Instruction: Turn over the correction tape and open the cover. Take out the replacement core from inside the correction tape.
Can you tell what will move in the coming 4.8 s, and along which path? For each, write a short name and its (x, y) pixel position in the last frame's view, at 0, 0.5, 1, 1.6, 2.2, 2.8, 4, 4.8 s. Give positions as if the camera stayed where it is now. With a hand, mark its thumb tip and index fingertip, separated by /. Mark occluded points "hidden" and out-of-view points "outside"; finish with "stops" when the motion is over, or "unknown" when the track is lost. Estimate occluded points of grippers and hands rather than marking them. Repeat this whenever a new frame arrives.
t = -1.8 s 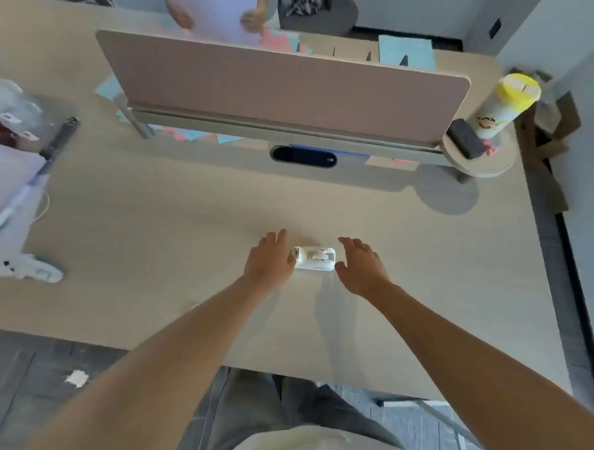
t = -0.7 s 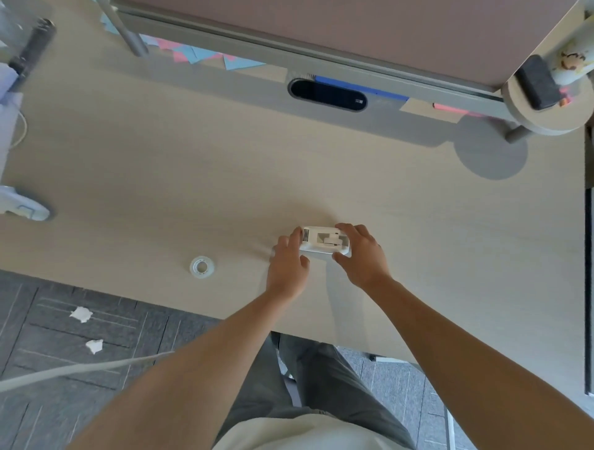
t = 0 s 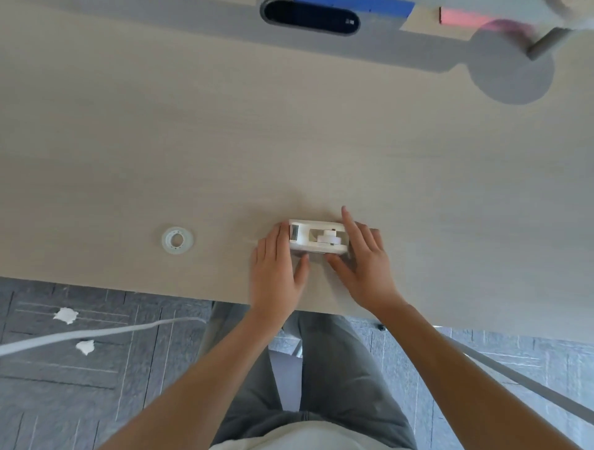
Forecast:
white tape dispenser: (318, 237) (316, 247) (305, 281) stops
empty white tape core ring: (329, 238) (329, 239) (327, 244) (326, 243) (340, 248) (290, 306) (262, 325) (248, 306)
small white spindle hub: (329, 236) (329, 236) (326, 246) (334, 245) (342, 245) (293, 301) (266, 316) (256, 297)
left hand: (303, 252)/(282, 226) (299, 258)/(284, 231) (309, 271)/(301, 240) (310, 277)/(301, 240) (315, 276)/(306, 246) (279, 306)/(285, 303) (257, 333)/(260, 315) (246, 297)/(245, 300)
right hand: (330, 253)/(347, 210) (335, 256)/(348, 221) (334, 259)/(346, 233) (330, 248)/(328, 244) (352, 249)/(349, 248) (300, 306)/(293, 301) (266, 324)/(265, 310) (256, 308)/(250, 300)

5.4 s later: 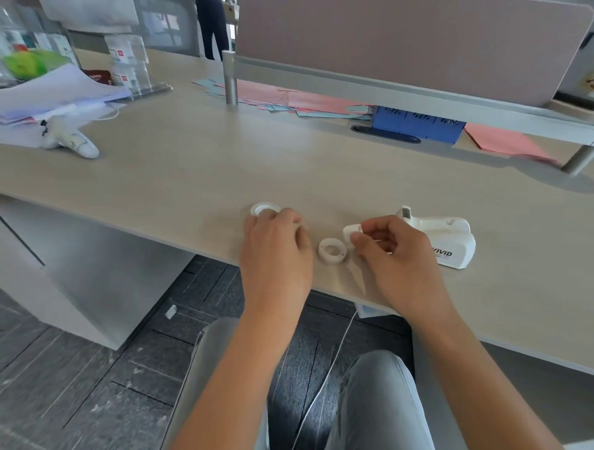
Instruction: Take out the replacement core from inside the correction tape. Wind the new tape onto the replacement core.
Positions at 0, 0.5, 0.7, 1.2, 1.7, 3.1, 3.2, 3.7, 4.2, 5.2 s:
full roll of clear tape: (265, 210) (291, 206) (341, 199) (400, 221) (401, 226) (403, 242) (407, 242) (410, 248) (408, 256) (415, 240)
small white spindle hub: (353, 233) (361, 232) (384, 224) (421, 222) (417, 230) (418, 248) (419, 247) (426, 251) (425, 258) (444, 250)
left hand: (298, 225)/(300, 221) (291, 214)/(291, 207) (339, 200)/(343, 195) (391, 216)/(409, 223) (406, 239)/(425, 225) (400, 254)/(431, 243) (405, 251)/(431, 241) (413, 258)/(430, 250) (406, 261)/(423, 258) (421, 242)/(432, 239)
right hand: (358, 231)/(360, 229) (366, 231)/(369, 230) (390, 229)/(391, 223) (421, 236)/(425, 210) (419, 237)/(426, 217) (423, 262)/(422, 230) (424, 264)/(435, 229) (437, 263)/(431, 240) (440, 263)/(428, 246) (451, 266)/(453, 240)

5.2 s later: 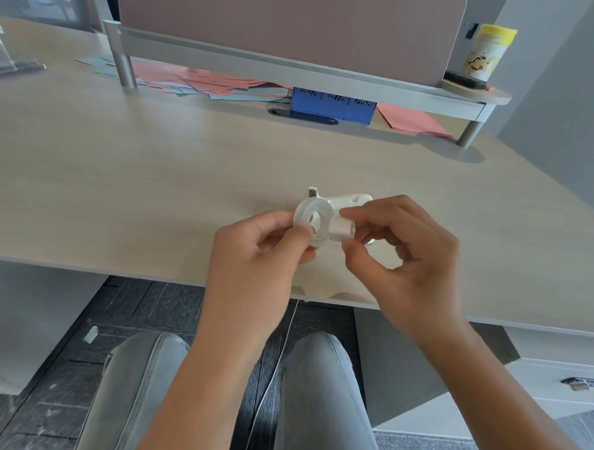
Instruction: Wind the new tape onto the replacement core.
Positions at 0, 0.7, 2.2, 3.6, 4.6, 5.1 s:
full roll of clear tape: (314, 221) (314, 228) (311, 223) (323, 222) (347, 234) (356, 241)
small white spindle hub: (342, 228) (330, 229) (324, 222) (327, 227) (350, 235) (355, 243)
left hand: (314, 222)/(324, 218) (311, 237)/(330, 227) (307, 231)/(324, 216) (311, 232)/(329, 218) (341, 239)/(340, 229) (341, 240)/(352, 238)
right hand: (350, 243)/(346, 217) (343, 235)/(335, 214) (338, 230)/(331, 210) (340, 221)/(338, 204) (362, 237)/(355, 226) (371, 241)/(355, 230)

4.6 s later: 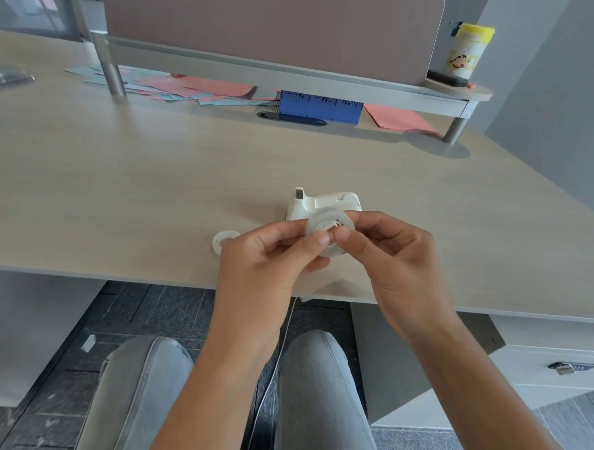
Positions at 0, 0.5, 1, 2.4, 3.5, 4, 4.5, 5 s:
full roll of clear tape: (329, 231) (337, 237) (335, 236) (335, 231) (360, 227) (356, 226) (356, 223) (342, 189)
small white spindle hub: (332, 231) (336, 239) (337, 236) (337, 232) (360, 228) (356, 226) (355, 223) (342, 192)
left hand: (323, 235)/(323, 226) (322, 236)/(333, 234) (326, 240)/(328, 228) (333, 237)/(333, 225) (347, 225)/(354, 214) (343, 223)/(349, 213) (339, 218)/(343, 205) (344, 239)/(333, 216)
right hand: (343, 233)/(337, 223) (349, 236)/(336, 226) (350, 239)/(341, 228) (349, 233)/(347, 222) (366, 232)/(363, 221) (361, 229)/(356, 218) (363, 224)/(359, 215) (344, 194)/(349, 186)

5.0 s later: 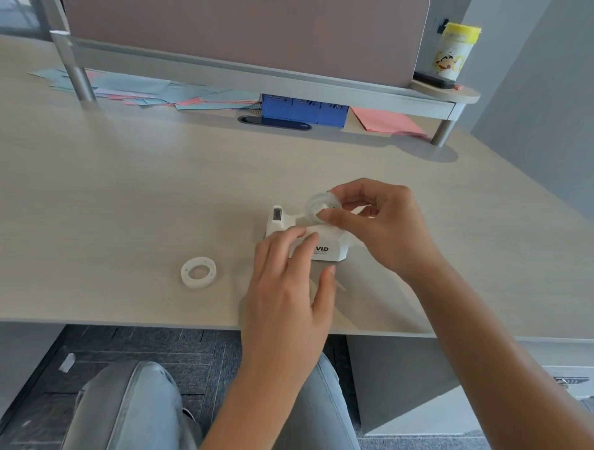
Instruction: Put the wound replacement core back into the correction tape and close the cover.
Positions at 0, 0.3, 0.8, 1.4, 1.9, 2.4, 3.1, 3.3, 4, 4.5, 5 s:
white tape dispenser: (309, 238) (309, 238) (309, 238) (309, 238) (309, 238) (309, 238) (309, 236) (304, 236) (299, 235) (291, 237) (297, 235)
full roll of clear tape: (323, 208) (325, 216) (319, 217) (319, 219) (328, 218) (325, 215) (319, 217) (318, 218) stops
small white spindle hub: (324, 211) (324, 220) (323, 222) (319, 224) (325, 224) (323, 223) hidden hidden hidden hidden hidden
left hand: (325, 265)/(313, 239) (331, 273)/(311, 242) (334, 274)/(308, 239) (322, 245)/(309, 219) (325, 203)/(328, 205) (309, 200)/(320, 204) (282, 186)/(286, 176) (261, 193)/(269, 183) (222, 201)/(236, 195) (208, 210)/(225, 203) (206, 213)/(222, 197)
right hand: (326, 213)/(331, 204) (329, 221)/(332, 212) (326, 214)/(319, 209) (325, 218)/(319, 203) (340, 222)/(340, 190) (338, 218)/(335, 185) (315, 211)/(315, 180) (312, 215)/(309, 182) (300, 198)/(311, 184) (278, 200)/(303, 191) (320, 198)/(316, 184)

